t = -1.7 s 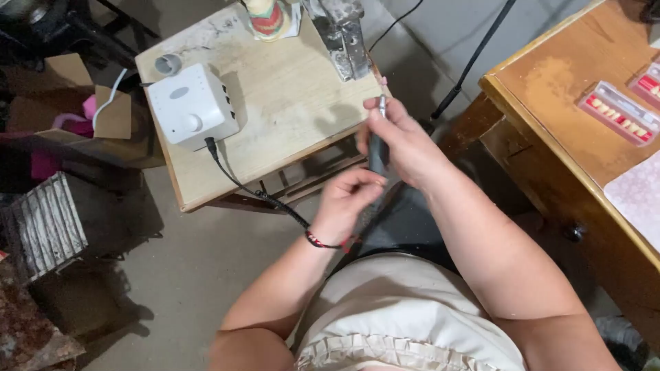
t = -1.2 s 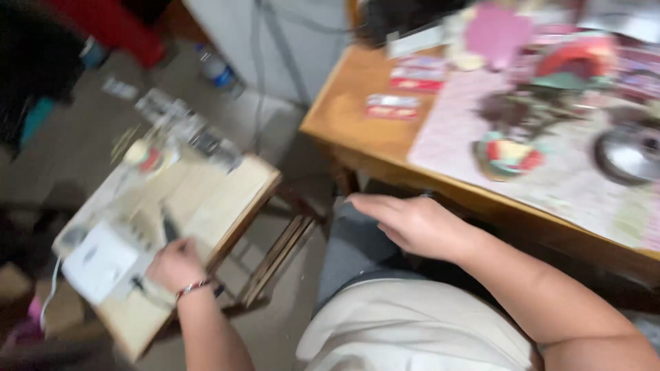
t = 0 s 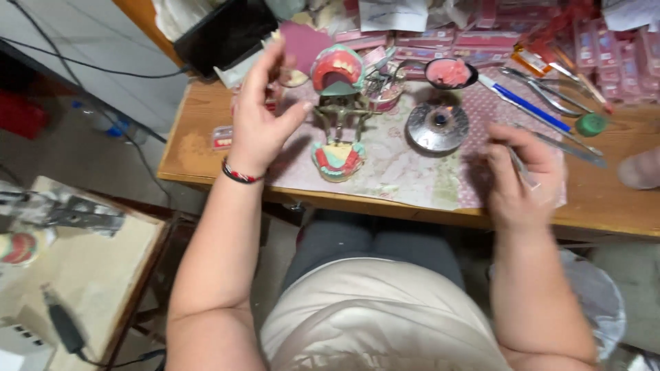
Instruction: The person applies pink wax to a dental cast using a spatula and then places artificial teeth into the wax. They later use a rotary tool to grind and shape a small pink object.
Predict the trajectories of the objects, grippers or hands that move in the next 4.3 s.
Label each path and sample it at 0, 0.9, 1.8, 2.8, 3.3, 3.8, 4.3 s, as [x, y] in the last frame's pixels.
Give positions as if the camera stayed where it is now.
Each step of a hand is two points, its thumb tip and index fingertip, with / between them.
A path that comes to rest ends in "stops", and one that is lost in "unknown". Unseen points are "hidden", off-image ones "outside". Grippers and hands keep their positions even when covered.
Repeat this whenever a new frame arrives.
metal articulator with dental casts and pink wax: [339, 113] [354, 101] [361, 116] stops
slim metal wax spatula: [521, 170] [504, 162] [514, 118] [500, 122] [489, 106] [487, 103] [495, 109]
left hand: [312, 100]/[278, 41] [353, 64]/[352, 51] [361, 82]/[359, 68] [356, 84]/[361, 74] stops
right hand: [494, 142]/[490, 131] [484, 156]/[464, 165] [502, 109]/[495, 104] [502, 115]/[497, 117] [490, 97]/[490, 101] [493, 97]/[489, 101] [499, 101]/[491, 99]

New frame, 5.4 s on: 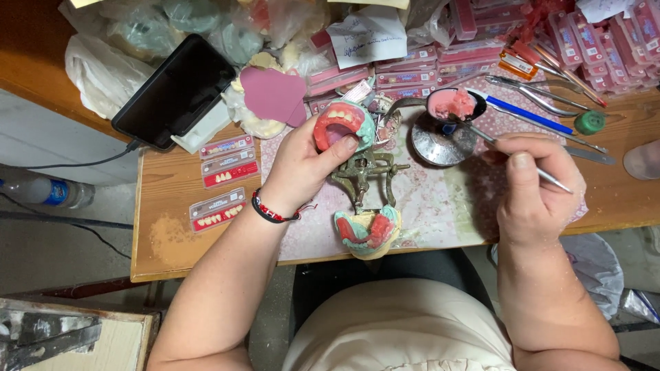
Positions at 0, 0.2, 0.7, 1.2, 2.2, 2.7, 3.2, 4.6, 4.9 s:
slim metal wax spatula: [514, 157] [506, 155] [499, 147] [500, 154] [498, 150] [500, 148] [505, 151] [438, 258] [429, 263]
right hand: [521, 153]/[504, 148] [512, 152]/[494, 148] [504, 144]/[491, 134] [500, 152]/[486, 142] [497, 148]/[485, 140] [501, 146]/[490, 136] [516, 150]/[500, 144] [447, 263]/[430, 253] [440, 273]/[422, 264]

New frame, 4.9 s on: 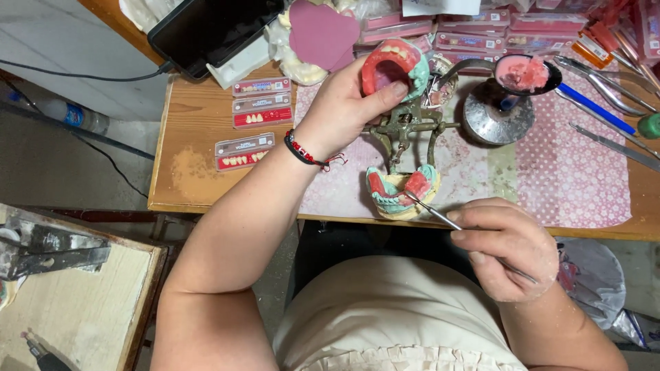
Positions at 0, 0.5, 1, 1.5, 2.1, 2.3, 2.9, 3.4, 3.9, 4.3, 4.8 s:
metal articulator with dental casts and pink wax: [400, 127] [399, 126] [393, 127] [374, 139] [376, 140] [380, 140] [380, 140] [380, 140] [381, 140] [378, 137] [376, 138]
slim metal wax spatula: [472, 236] [476, 237] [551, 208] [567, 155] stops
small artificial tooth: hidden hidden hidden hidden hidden hidden hidden [415, 162] [414, 179] stops
left hand: [405, 87]/[406, 67] [402, 86]/[402, 71] [402, 86]/[398, 71] [389, 98]/[381, 94] [364, 118]/[345, 79] [301, 111]/[301, 113] [374, 156]/[371, 144] [419, 167]/[419, 149] [398, 222]/[381, 154] [395, 222]/[378, 154] [392, 219]/[378, 156]
right hand: [478, 249]/[458, 238] [485, 251]/[461, 238] [550, 238]/[529, 213] [567, 159]/[561, 145] unknown

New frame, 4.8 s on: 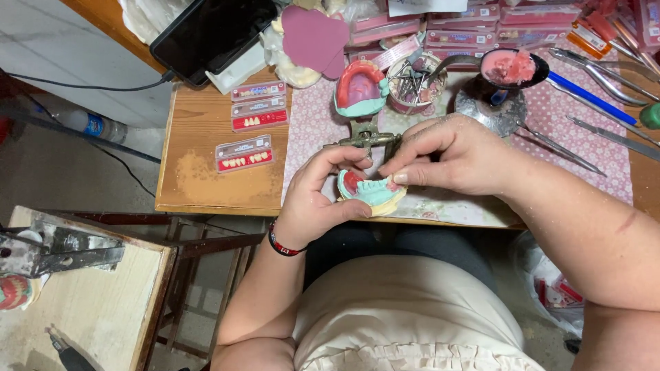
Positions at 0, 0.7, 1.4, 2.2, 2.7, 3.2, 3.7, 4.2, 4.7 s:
right hand: [392, 181]/[383, 173] [391, 184]/[386, 177] [389, 182]/[392, 183] [393, 174]/[390, 179] [394, 173]/[390, 178] [394, 171]/[389, 174] [413, 183]/[393, 179] [420, 180]/[398, 179] [399, 172]/[388, 166]

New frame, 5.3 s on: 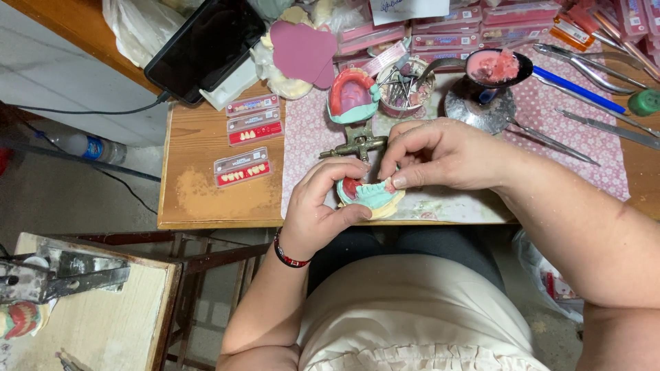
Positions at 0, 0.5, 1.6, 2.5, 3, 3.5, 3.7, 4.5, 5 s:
metal articulator with dental casts and pink wax: [360, 141] [360, 143] [363, 150] [373, 176] [376, 183] [370, 184] stops
slim metal wax spatula: [554, 142] [554, 142] [571, 105] [560, 134] [543, 139] [539, 155] [509, 166] [489, 160] [494, 167]
left hand: [376, 212]/[361, 170] [376, 212]/[361, 169] [379, 122]/[339, 84] [394, 147]/[383, 107] [412, 157]/[415, 127] [408, 159]/[411, 131] [410, 159]/[412, 132] stops
right hand: [390, 185]/[384, 179] [388, 188]/[384, 182] [555, 119]/[569, 80] [558, 123]/[535, 115] [551, 127]/[522, 128] [512, 150]/[508, 134] [493, 161]/[483, 160] [471, 160]/[461, 165] [489, 164]/[469, 163]

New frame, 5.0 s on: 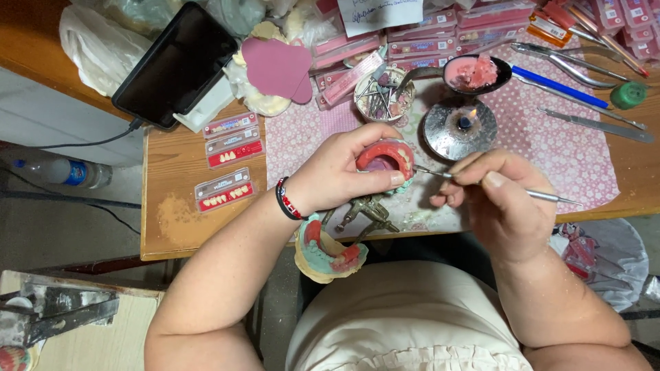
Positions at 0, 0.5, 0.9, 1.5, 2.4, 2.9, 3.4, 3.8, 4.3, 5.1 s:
metal articulator with dental casts and pink wax: [362, 207] [362, 208] [361, 209] [359, 208] [359, 211] [356, 214] [355, 216] [358, 210] [356, 181] [359, 179]
slim metal wax spatula: [493, 185] [494, 186] [490, 183] [485, 205] [510, 207] [408, 198] [382, 193] [521, 191] [566, 80] [563, 78]
left hand: [401, 180]/[402, 154] [403, 180]/[403, 157] [402, 179]/[402, 157] [403, 182]/[404, 155] [389, 171]/[400, 149] [384, 175]/[403, 148] [383, 177]/[402, 148] [384, 172]/[392, 151] [363, 136]/[357, 112] [362, 142]/[354, 112]
right hand: [488, 181]/[467, 181] [490, 171]/[470, 180] [479, 167]/[461, 179] [470, 188]/[449, 195] [481, 220]/[462, 190] [396, 181]/[401, 191] [372, 180]/[385, 197] [469, 153]/[483, 164] [505, 56]/[542, 62] [525, 61]/[542, 61]

